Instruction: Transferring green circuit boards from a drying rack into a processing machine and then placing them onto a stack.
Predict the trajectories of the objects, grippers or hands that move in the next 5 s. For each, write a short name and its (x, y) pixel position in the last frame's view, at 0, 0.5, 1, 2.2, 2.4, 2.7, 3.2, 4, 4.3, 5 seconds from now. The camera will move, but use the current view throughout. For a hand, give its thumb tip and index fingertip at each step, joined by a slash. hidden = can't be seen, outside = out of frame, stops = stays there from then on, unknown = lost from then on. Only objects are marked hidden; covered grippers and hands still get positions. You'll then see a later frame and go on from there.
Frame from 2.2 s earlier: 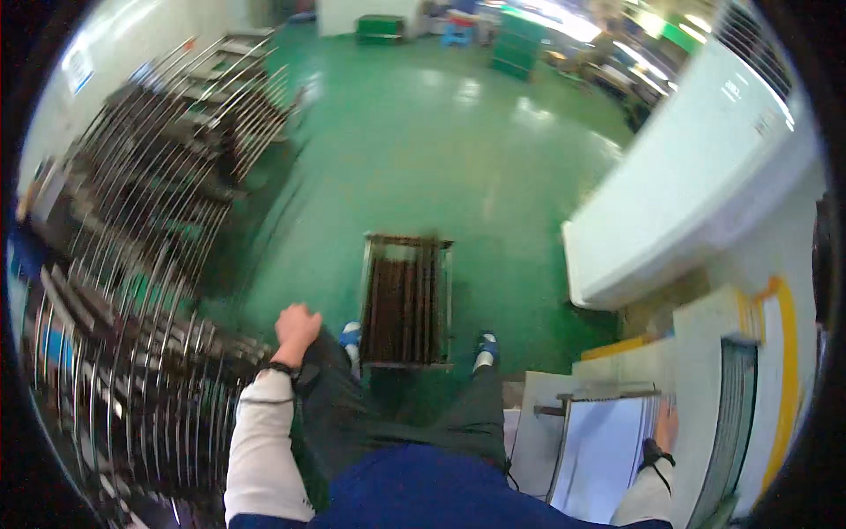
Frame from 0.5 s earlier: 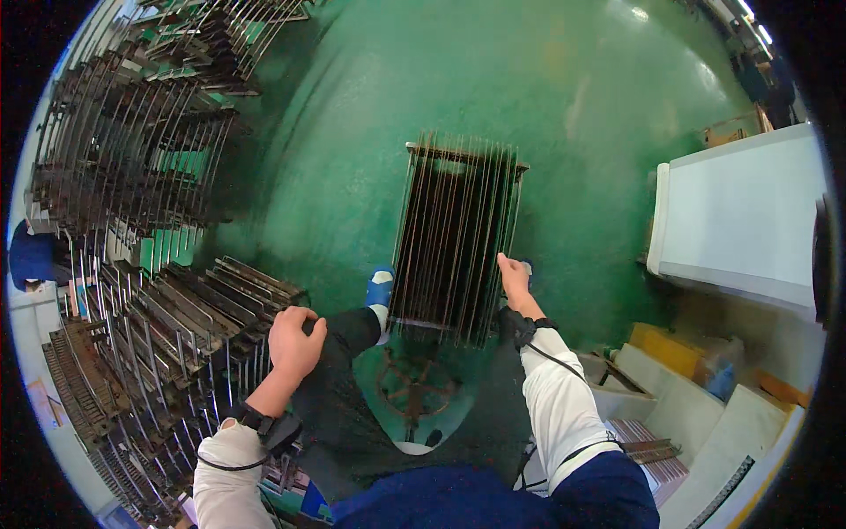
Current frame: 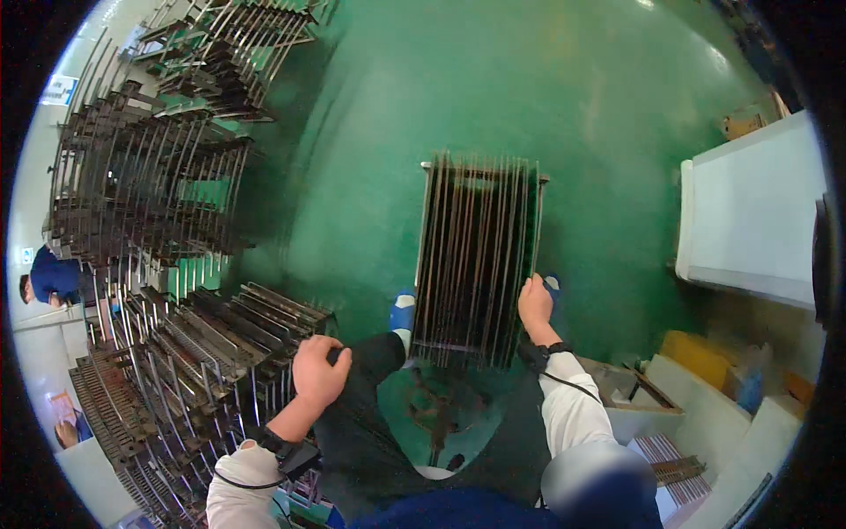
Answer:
green circuit board: (527, 262) (530, 261) (538, 257) hidden hidden outside hidden hidden hidden hidden
left hand: (346, 352)/(338, 349) (356, 350)/(345, 347) (366, 342)/(355, 339) (378, 288)/(365, 292) (367, 280)/(354, 284) (365, 292)/(360, 291) (351, 288)/(345, 282) (357, 320)/(344, 312) (362, 323)/(349, 312) (361, 331)/(349, 325)

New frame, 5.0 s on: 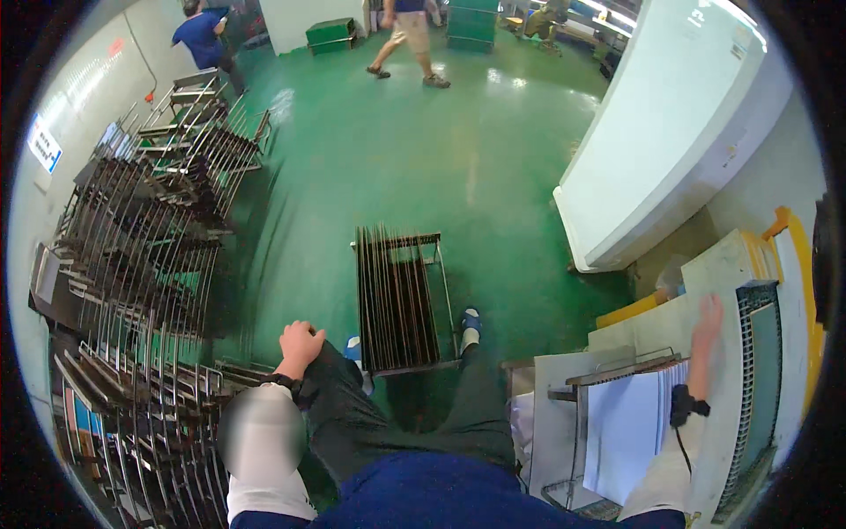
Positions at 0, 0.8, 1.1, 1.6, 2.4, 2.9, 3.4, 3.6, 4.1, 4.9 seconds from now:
green circuit board: (427, 302) (427, 302) (425, 302) (429, 302) (430, 299) (439, 284) (514, 273) (563, 269) (730, 313) (738, 404)
left hand: (321, 333)/(312, 334) (326, 336)/(318, 340) (329, 337)/(321, 339) (329, 337)/(320, 337) (332, 335)/(323, 338) (333, 334)/(324, 337) (343, 321)/(335, 325) (340, 318)/(334, 322) (338, 315)/(330, 318) (328, 308)/(325, 311)
right hand: (701, 304)/(710, 295) (434, 316)/(444, 320) (427, 316)/(439, 320) (432, 314)/(437, 322) (431, 310)/(436, 312) (446, 289)/(450, 292) (554, 275)/(549, 273) (626, 289)/(622, 283) (741, 390)/(742, 376) (719, 429)/(716, 429)

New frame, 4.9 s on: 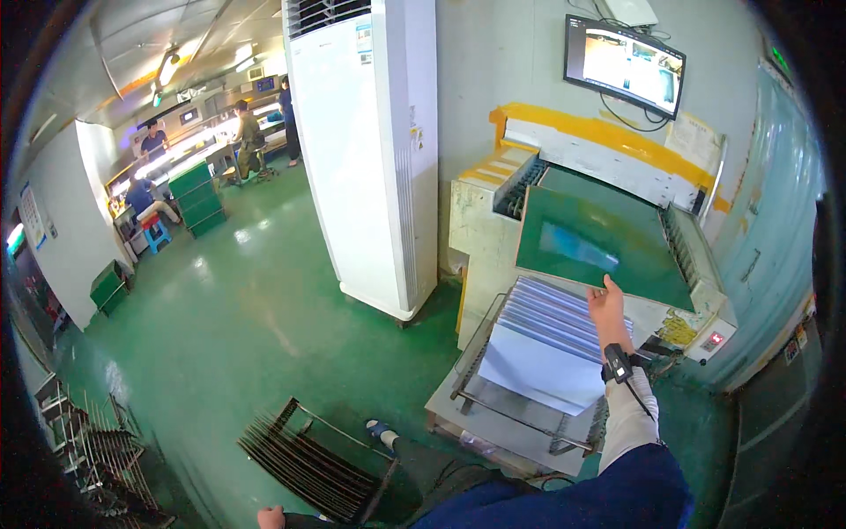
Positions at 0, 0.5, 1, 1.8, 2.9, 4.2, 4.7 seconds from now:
green circuit board: (599, 247) (600, 250) (594, 246) (599, 242) (594, 228) (590, 217) (590, 217)
left hand: (274, 507)/(276, 511) (281, 509)/(279, 515) (282, 511)/(280, 516) (275, 507)/(279, 516) (274, 514)/(272, 519) (291, 525)/outside outside
right hand: (605, 276)/(605, 277) (610, 277)/(608, 280) (604, 270)/(601, 276) (600, 266)/(594, 272) (593, 254)/(588, 257) (410, 313)/(407, 317) (353, 421)/(353, 430)

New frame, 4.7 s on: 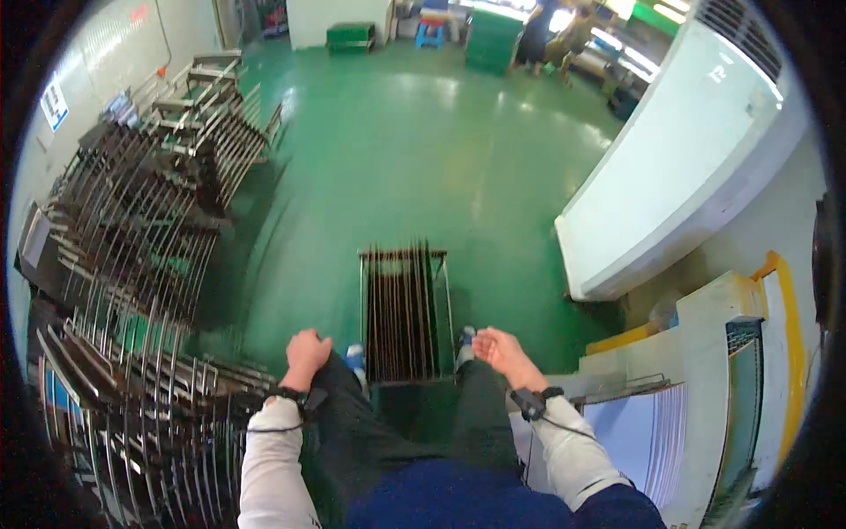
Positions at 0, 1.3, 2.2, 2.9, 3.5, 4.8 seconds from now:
green circuit board: (432, 309) (433, 308) (433, 303) (488, 295) (629, 319) (724, 445)
left hand: (326, 341)/(318, 342) (339, 340)/(329, 343) (345, 342)/(334, 345) (355, 332)/(344, 335) (356, 328)/(345, 327) (339, 320)/(338, 313)
right hand: (489, 329)/(480, 334) (434, 339)/(442, 339) (437, 328)/(440, 330) (507, 319)/(509, 318) (669, 368)/(669, 355) (699, 451)/(697, 449)

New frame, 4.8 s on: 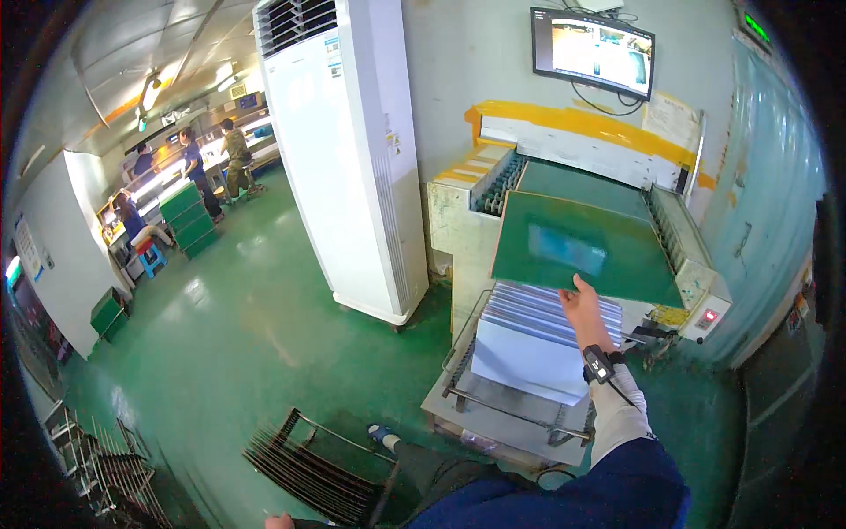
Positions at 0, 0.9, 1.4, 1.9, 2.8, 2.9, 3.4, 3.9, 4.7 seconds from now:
green circuit board: (582, 246) (579, 246) (581, 246) (570, 241) (590, 238) (588, 239) (582, 235) (578, 231) (583, 224)
right hand: (579, 273)/(577, 273) (569, 273)/(564, 277) (569, 272)/(564, 275) (567, 267)/(564, 267) (586, 258)/(581, 260) (585, 257)/(581, 260) (580, 256)/(577, 260) (568, 252)/(564, 255) (571, 243)/(569, 249)

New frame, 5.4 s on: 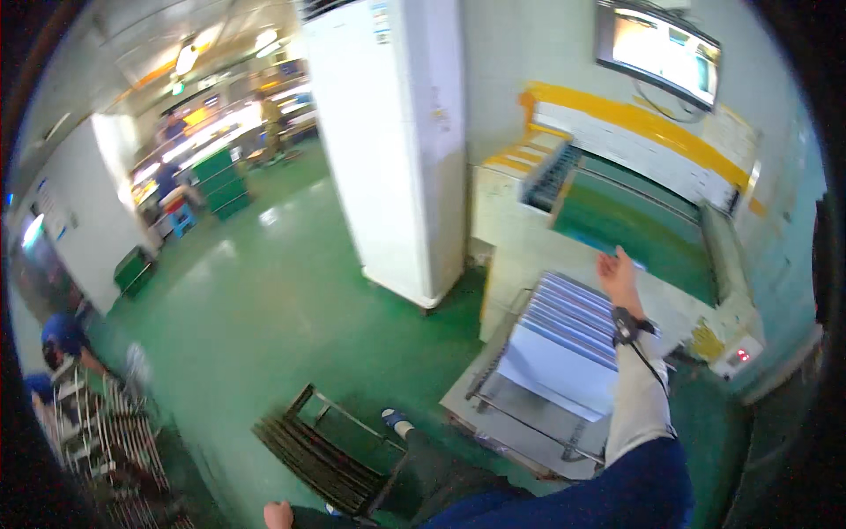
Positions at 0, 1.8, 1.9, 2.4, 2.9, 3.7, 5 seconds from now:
green circuit board: (634, 230) (608, 223) stops
right hand: (615, 247)/(607, 254) (541, 292)/(550, 284) stops

